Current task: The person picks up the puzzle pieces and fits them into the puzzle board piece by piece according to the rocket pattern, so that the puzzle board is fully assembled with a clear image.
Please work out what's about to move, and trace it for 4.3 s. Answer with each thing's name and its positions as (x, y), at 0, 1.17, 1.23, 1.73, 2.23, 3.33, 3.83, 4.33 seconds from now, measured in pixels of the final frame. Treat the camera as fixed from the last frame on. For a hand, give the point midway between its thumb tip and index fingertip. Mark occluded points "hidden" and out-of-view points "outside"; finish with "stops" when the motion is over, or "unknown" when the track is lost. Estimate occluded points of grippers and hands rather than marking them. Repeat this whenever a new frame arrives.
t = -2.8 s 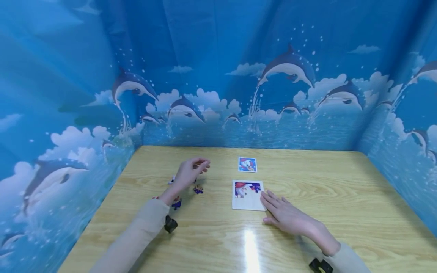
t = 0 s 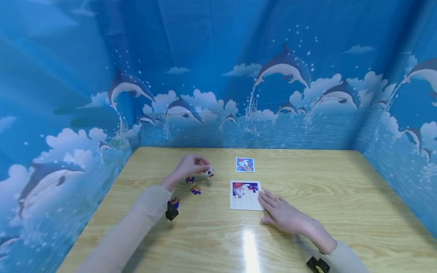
white bear-face puzzle piece: (210, 174) (245, 194) stops
left hand: (209, 167) (245, 186) (246, 187) (246, 189) (245, 186) (201, 165) (189, 175) (188, 179)

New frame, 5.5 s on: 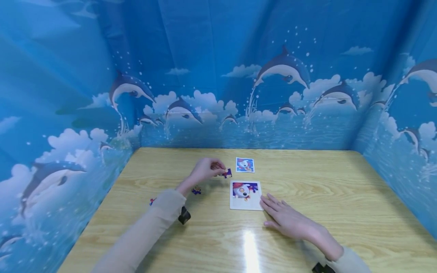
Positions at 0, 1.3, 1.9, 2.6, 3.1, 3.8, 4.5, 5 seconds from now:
purple and red puzzle piece: (227, 174) (254, 193) stops
left hand: (224, 172) (252, 191) (254, 193) (255, 192) (246, 176) (199, 171) (157, 199) (153, 203)

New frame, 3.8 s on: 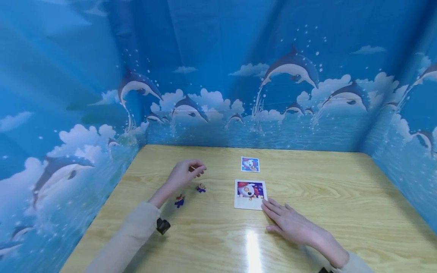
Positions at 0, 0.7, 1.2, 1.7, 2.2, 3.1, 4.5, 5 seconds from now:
blue and red puzzle piece: (160, 200) (160, 201) (161, 197) (162, 195) (163, 195) (185, 182) (240, 197) (241, 200)
left hand: (205, 169) (162, 195) (158, 199) (161, 198) (160, 197) (183, 177) (240, 191) (241, 197)

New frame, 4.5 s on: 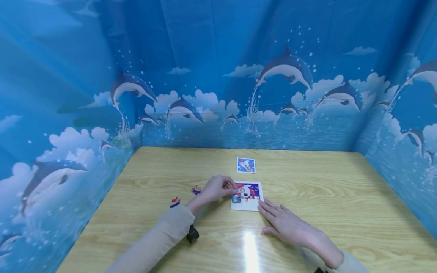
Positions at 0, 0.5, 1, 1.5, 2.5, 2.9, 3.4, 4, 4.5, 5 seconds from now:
orange and purple puzzle piece: (175, 202) (175, 202) (175, 202) (175, 202) (175, 202) (175, 203) (175, 202) (181, 193) (197, 187) (219, 185)
left hand: (236, 192) (238, 198) (236, 192) (218, 176) (179, 193) (176, 203) (176, 204) (182, 195) (196, 188) (219, 183)

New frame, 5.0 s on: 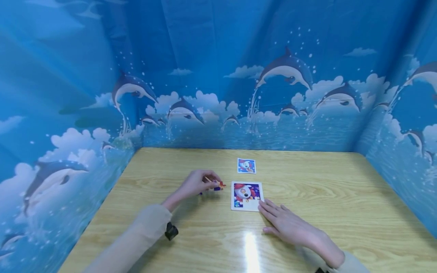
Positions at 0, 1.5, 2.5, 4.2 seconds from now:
orange and purple puzzle piece: (219, 186) (248, 204) stops
left hand: (219, 184) (248, 203) (250, 201) (196, 189)

